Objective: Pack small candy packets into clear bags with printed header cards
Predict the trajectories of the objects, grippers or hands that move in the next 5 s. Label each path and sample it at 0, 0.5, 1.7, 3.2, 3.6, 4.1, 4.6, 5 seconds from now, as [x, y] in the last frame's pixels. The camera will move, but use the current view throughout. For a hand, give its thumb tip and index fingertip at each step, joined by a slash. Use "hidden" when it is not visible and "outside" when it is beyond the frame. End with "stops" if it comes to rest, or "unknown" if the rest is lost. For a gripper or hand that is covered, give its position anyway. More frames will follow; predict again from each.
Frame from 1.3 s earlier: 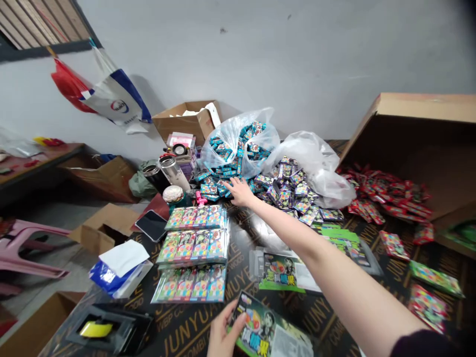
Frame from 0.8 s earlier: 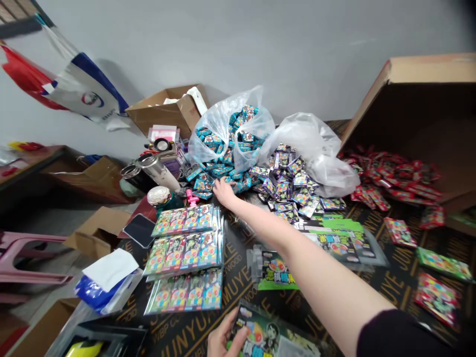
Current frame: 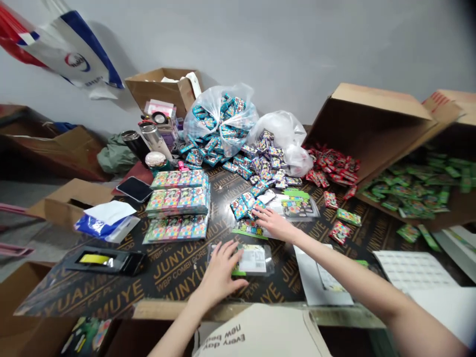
clear bag with green printed card: [242, 260] [250, 269] [258, 256] [239, 267] [242, 274] [253, 278] [252, 278] [248, 268]
teal candy packet: [257, 209] [262, 221] [282, 248] [270, 264] [277, 275] [287, 282] [285, 266] [282, 269]
left hand: [244, 282]/[243, 251] [264, 291]/[270, 253] [274, 280]/[255, 227] [249, 283]/[244, 235] [251, 291]/[259, 245] [262, 300]/[266, 252] [261, 298]/[258, 247] [259, 287]/[252, 235]
right hand: [267, 226]/[257, 226] [260, 230]/[265, 208] [294, 271]/[281, 228] [279, 281]/[266, 250] [288, 294]/[267, 259] [298, 300]/[276, 261] [291, 285]/[280, 255] [292, 292]/[281, 260]

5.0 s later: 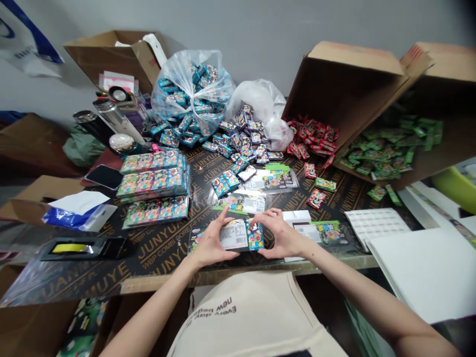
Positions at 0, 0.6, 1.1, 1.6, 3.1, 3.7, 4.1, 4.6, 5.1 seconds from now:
clear bag with green printed card: [223, 237] [222, 229] [223, 235] [212, 239] [223, 234] stops
teal candy packet: [254, 234] [245, 221] hidden hidden hidden hidden hidden hidden hidden
purple candy packet: [247, 173] [247, 173] [245, 173] [242, 213] hidden hidden hidden hidden hidden
green candy packet: [325, 184] [325, 184] [325, 184] [325, 184] [330, 182] [264, 221] [279, 198] stops
red candy packet: [316, 198] [316, 198] [316, 198] [316, 198] [316, 198] [316, 198] [316, 198] [319, 195] [286, 196]
left hand: [235, 252]/[226, 207] [234, 242]/[221, 203] [242, 244]/[237, 213] [246, 213]/[249, 209] [234, 241]/[235, 215] [261, 220]/[257, 208] [268, 219]/[263, 199] unknown
right hand: [263, 252]/[253, 226] [250, 241]/[252, 209] [244, 181]/[249, 161] [244, 235]/[243, 195] [330, 189]/[334, 171] [271, 228]/[259, 203] [267, 211]/[275, 183] [313, 201]/[319, 182] [284, 212]/[300, 174]

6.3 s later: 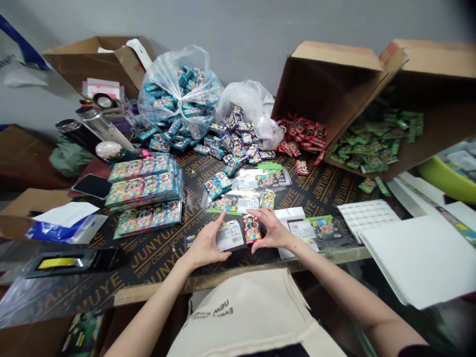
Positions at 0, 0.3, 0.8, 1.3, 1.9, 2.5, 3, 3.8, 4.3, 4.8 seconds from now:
clear bag with green printed card: [222, 237] [224, 237] [223, 234] [224, 227] [232, 245] [208, 247] [215, 248] [236, 244] stops
green candy packet: [268, 200] [268, 200] [268, 200] [269, 200] [259, 205] [247, 210] [243, 232] hidden hidden hidden
red candy packet: [251, 228] [250, 229] [247, 222] [237, 217] hidden hidden hidden hidden hidden hidden
left hand: [228, 252]/[224, 211] [230, 252]/[223, 209] [231, 247]/[222, 207] [232, 240]/[220, 203] [225, 215]/[226, 218] [225, 215]/[226, 211] [234, 226]/[236, 218] [226, 213]/[226, 213] [227, 211]/[228, 206] [234, 215]/[233, 212]
right hand: [254, 254]/[248, 212] [253, 257]/[246, 213] [245, 250]/[246, 208] [267, 211]/[266, 188] [234, 212]/[236, 207] [253, 220]/[248, 197] [254, 244]/[232, 216] [249, 206]/[256, 192] [250, 208]/[248, 203] [247, 213]/[246, 210]

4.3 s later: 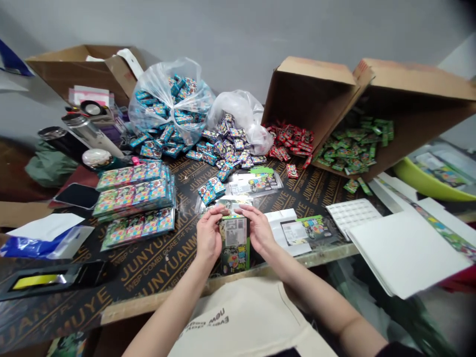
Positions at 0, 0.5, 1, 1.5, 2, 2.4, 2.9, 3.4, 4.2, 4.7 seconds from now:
clear bag with green printed card: [235, 245] [236, 246] [233, 248] [233, 248] [233, 249] [234, 248] [236, 249] [237, 249] [218, 236] [234, 239]
left hand: [223, 215]/[223, 211] [229, 219]/[228, 216] [231, 225]/[229, 223] [224, 235]/[226, 228] [225, 232]/[221, 228] [222, 233]/[224, 233] [230, 234]/[237, 228] [230, 232]/[227, 236] [223, 266]/[242, 241] [241, 227]/[246, 211]
right hand: [245, 211]/[243, 207] [242, 216]/[241, 214] [248, 220]/[242, 220] [273, 216]/[270, 211] [272, 217]/[269, 213] [274, 215]/[272, 218] [241, 216]/[244, 218] [230, 226]/[234, 226] [283, 215]/[280, 212] [288, 209]/[286, 211]

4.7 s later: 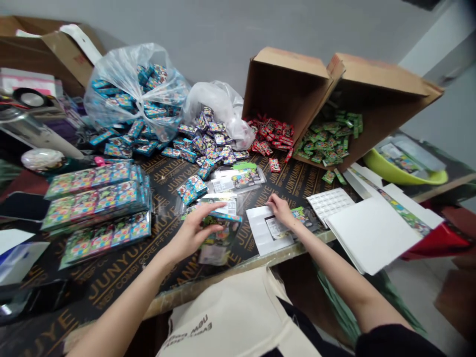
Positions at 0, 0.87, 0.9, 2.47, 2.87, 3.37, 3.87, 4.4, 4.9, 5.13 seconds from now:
clear bag with green printed card: [219, 238] [226, 245] [226, 245] [108, 239] stops
clear bag with green printed card: [214, 205] [214, 205] [214, 205] [214, 205] [214, 205] [216, 207] [211, 206] [210, 215] [172, 227] [197, 248]
left hand: [221, 227]/[226, 210] [213, 224]/[214, 223] [213, 224]/[214, 224] [174, 235]/[173, 219] [196, 238]/[196, 228] [216, 215]/[217, 192] [209, 194]/[207, 199] [196, 199]/[195, 199] [178, 215]/[200, 201] [207, 232]/[219, 220]
right hand: [271, 203]/[270, 205] [218, 217]/[205, 195] [218, 217]/[204, 195] [283, 209]/[284, 200] [276, 213]/[281, 212] [277, 214]/[281, 212] [275, 211]/[274, 202] [234, 191]/[235, 186] [214, 226]/[222, 212] [217, 214]/[222, 195]

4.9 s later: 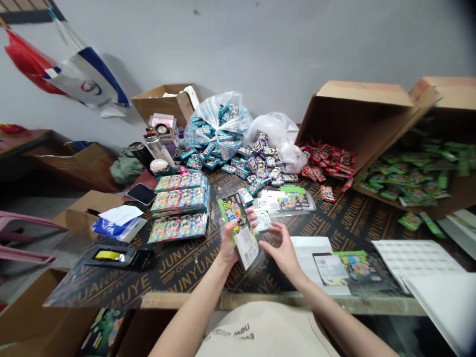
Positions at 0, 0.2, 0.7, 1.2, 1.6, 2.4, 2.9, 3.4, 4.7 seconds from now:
clear bag with green printed card: [239, 230] [252, 255] [252, 261] [254, 253] [255, 242] [264, 258] [262, 262] [263, 264] [227, 254]
teal candy packet: [234, 203] [234, 203] [234, 203] [234, 203] [234, 203] [234, 203] [234, 203] [234, 203] [245, 211]
left hand: [238, 222]/[254, 214] [259, 244]/[269, 235] [263, 245]/[269, 239] [255, 235]/[255, 242] [254, 235]/[254, 233] [258, 236]/[261, 231] [262, 238]/[260, 235] [263, 247]/[266, 245] [245, 261]/[247, 228]
right hand: [263, 241]/[271, 229] [269, 230]/[276, 213] [269, 248]/[262, 219] [261, 233]/[260, 229] [268, 246]/[264, 236] [277, 230]/[275, 227] [278, 236]/[273, 233] [279, 242]/[276, 241] [247, 220]/[240, 193]

